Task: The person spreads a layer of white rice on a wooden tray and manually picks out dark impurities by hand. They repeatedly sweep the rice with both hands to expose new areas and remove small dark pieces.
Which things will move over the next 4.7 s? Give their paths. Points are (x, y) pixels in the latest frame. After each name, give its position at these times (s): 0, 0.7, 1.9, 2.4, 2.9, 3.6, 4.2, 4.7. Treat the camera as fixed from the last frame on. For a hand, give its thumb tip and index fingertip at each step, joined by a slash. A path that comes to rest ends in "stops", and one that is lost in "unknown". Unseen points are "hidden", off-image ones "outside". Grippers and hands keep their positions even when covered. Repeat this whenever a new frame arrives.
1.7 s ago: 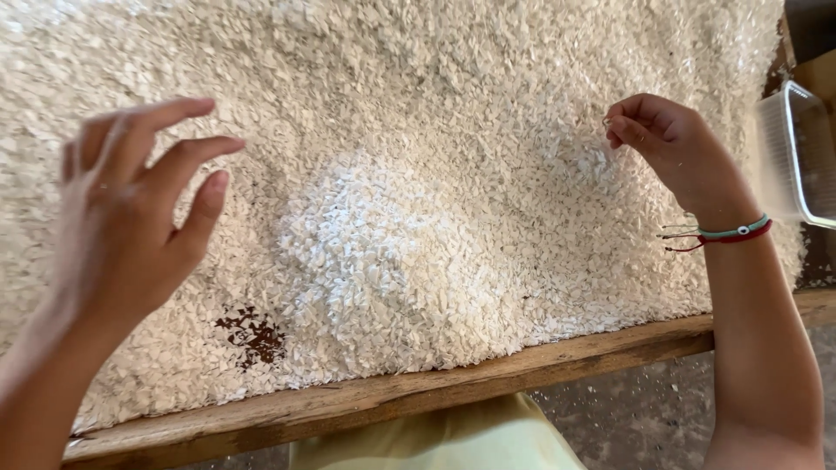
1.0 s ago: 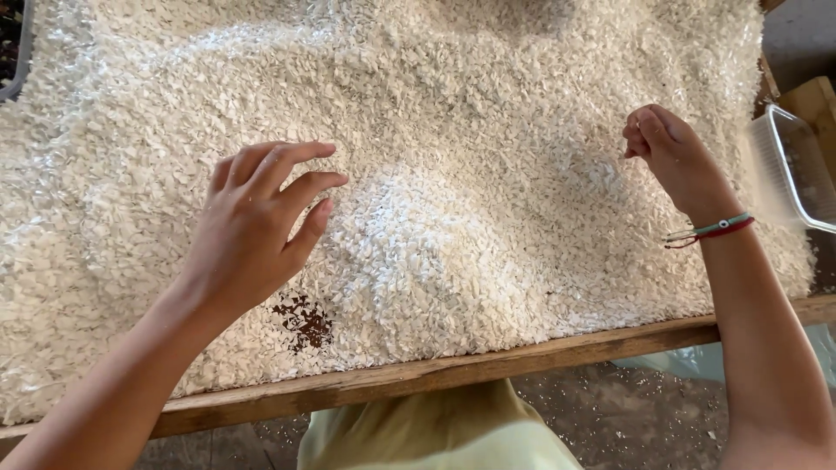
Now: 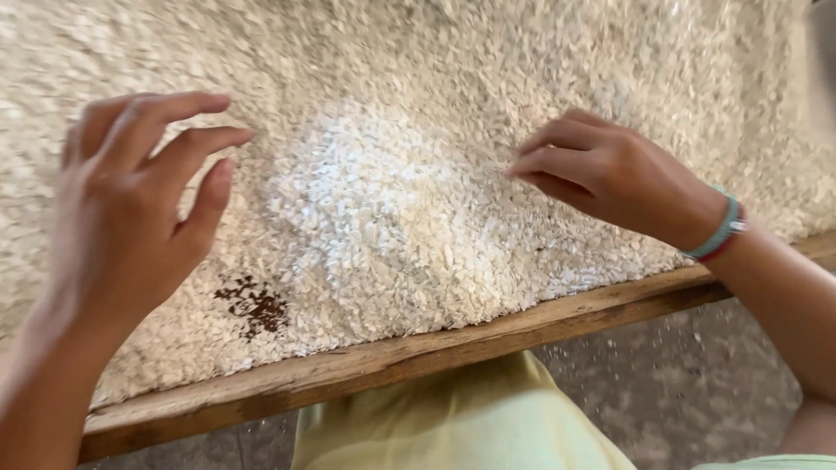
white rice flakes: (385, 157) (385, 157) (385, 157) (385, 157) (385, 175) (383, 173) stops
left hand: (222, 160)/(237, 131) (233, 163)/(253, 141) (227, 157)/(243, 133) (239, 164)/(255, 143) (233, 167)/(250, 151) (234, 159)/(249, 149) (242, 170)/(254, 156) (244, 175)/(259, 159)
right hand: (529, 185)/(516, 174) (544, 262)/(543, 252) unknown

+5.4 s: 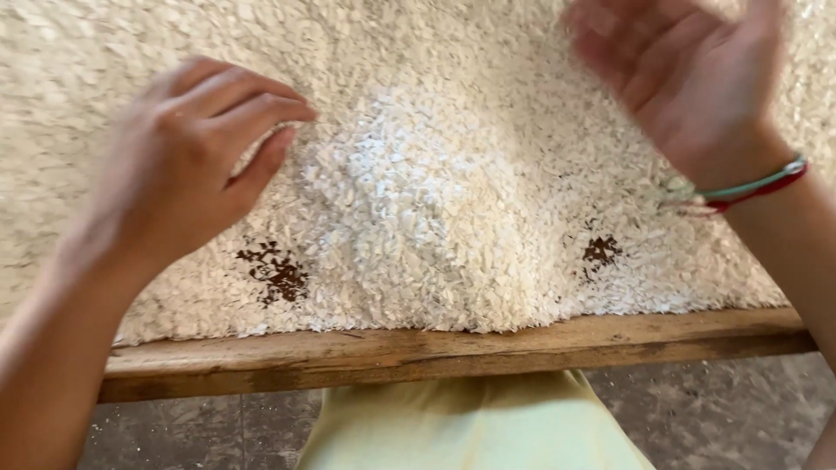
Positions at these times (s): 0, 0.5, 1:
left hand: (288, 132)/(311, 115) (387, 121)/(429, 93) (354, 33)/outside
right hand: outside outside/(580, 28) (812, 56)/(765, 26)

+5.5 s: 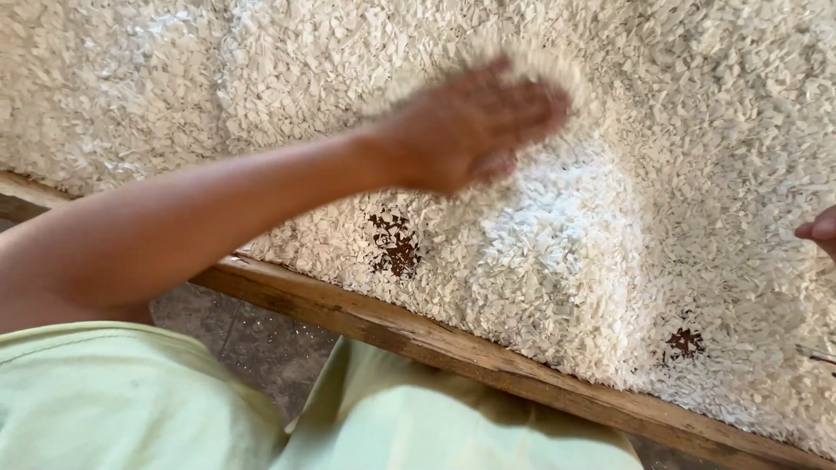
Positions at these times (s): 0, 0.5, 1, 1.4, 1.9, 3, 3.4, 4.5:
white rice flakes: (522, 183) (537, 188) (531, 191) (528, 187) (535, 182) (546, 183) (561, 190) (552, 182)
left hand: (518, 165)/(565, 110) (535, 178)/(579, 131) (491, 55)/outside (473, 117)/(502, 68) (433, 6)/outside (552, 172)/(594, 154) (660, 181)/(696, 181) (549, 136)/(564, 136)

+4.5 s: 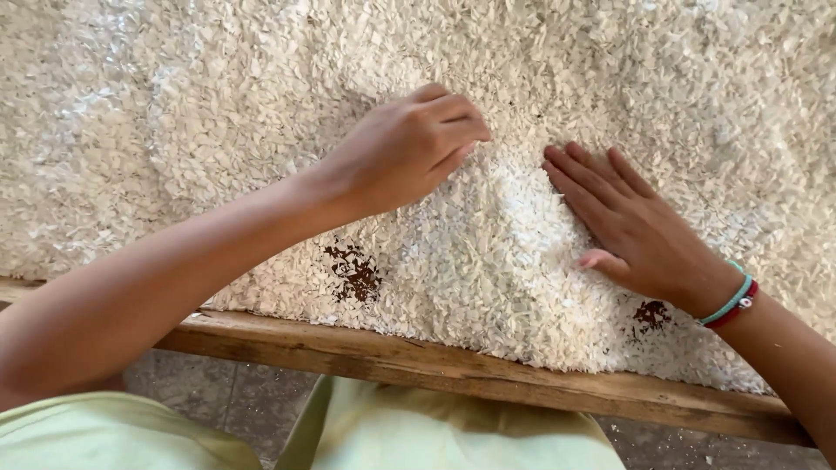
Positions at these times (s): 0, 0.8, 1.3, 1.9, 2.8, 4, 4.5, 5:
white rice flakes: (490, 183) (475, 167) stops
small dark impurity: (539, 116) (539, 116) (520, 90) (526, 115) (507, 169) hidden hidden hidden
left hand: (473, 142)/(488, 139) (518, 120)/(525, 104) (515, 112)/(524, 102) (511, 122)/(523, 112) (499, 151)/(515, 134) (344, 77)/(378, 71) (366, 82)/(404, 74) (334, 80)/(344, 40)
right hand: (575, 272)/(546, 165) (631, 232)/(601, 125) (631, 228)/(606, 123) (531, 124)/(526, 98) (504, 143)/(502, 124) outside unknown

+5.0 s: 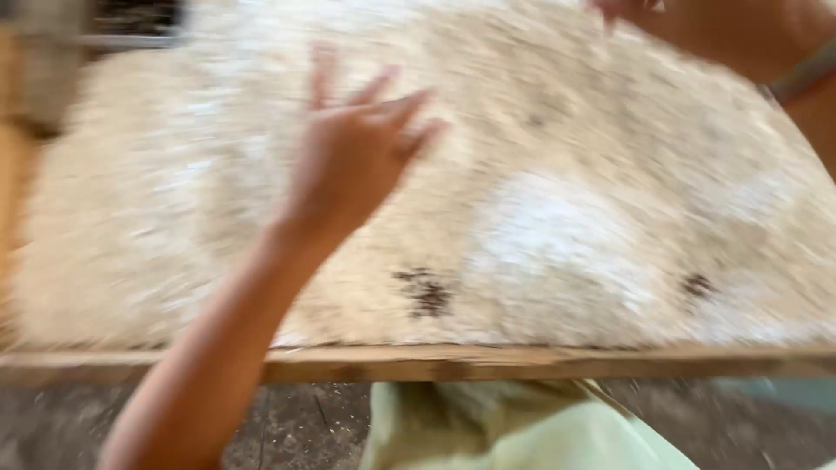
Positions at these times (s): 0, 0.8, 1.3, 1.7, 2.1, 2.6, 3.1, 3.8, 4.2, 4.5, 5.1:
white rice flakes: (509, 196) (516, 210) (518, 209) (525, 203) stops
small orange impurity: hidden hidden hidden hidden hidden hidden (696, 235) (692, 229) (700, 227) (755, 208) (627, 211)
left hand: (433, 131)/(439, 101) (481, 150)/(481, 125) (484, 155)/(477, 130) (490, 164)/(482, 136) (492, 167)/(479, 137) (494, 163)/(483, 135) (489, 159)/(478, 134) (495, 159)/(479, 134) (496, 159)/(479, 134) (488, 161)/(478, 135) (586, 234)/(624, 218)
right hand: (756, 57)/(725, 61) (677, 202)/(700, 128) (662, 185)/(673, 111) (619, 240)/(576, 175) (705, 223)/(702, 215) (702, 251)/(698, 226) (702, 246)/(699, 228) (701, 244)/(697, 226) (708, 232)/(703, 225) (765, 215)/(766, 229) (620, 239)/(626, 266)

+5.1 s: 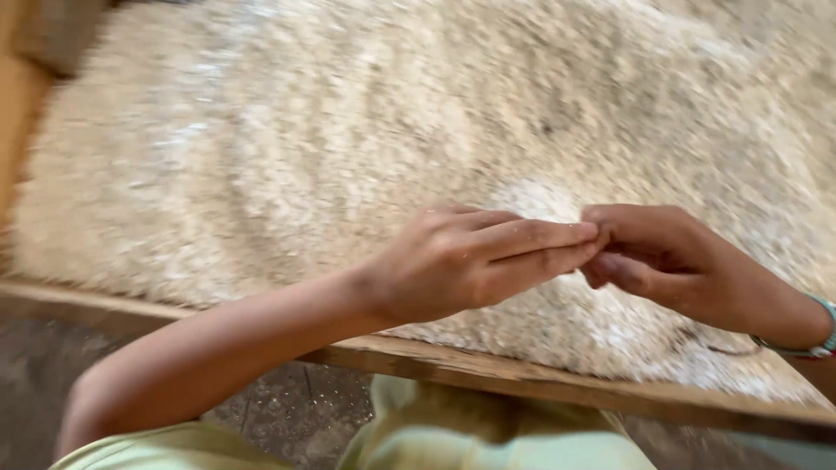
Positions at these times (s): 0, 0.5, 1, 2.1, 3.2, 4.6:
white rice flakes: (509, 189) (509, 189) (509, 189) (540, 216) (514, 223) hidden
right hand: (592, 261)/(598, 289) (703, 188)/(707, 228) (808, 225)/(784, 149) (599, 296)/(584, 203) (656, 131)/(667, 136) unknown

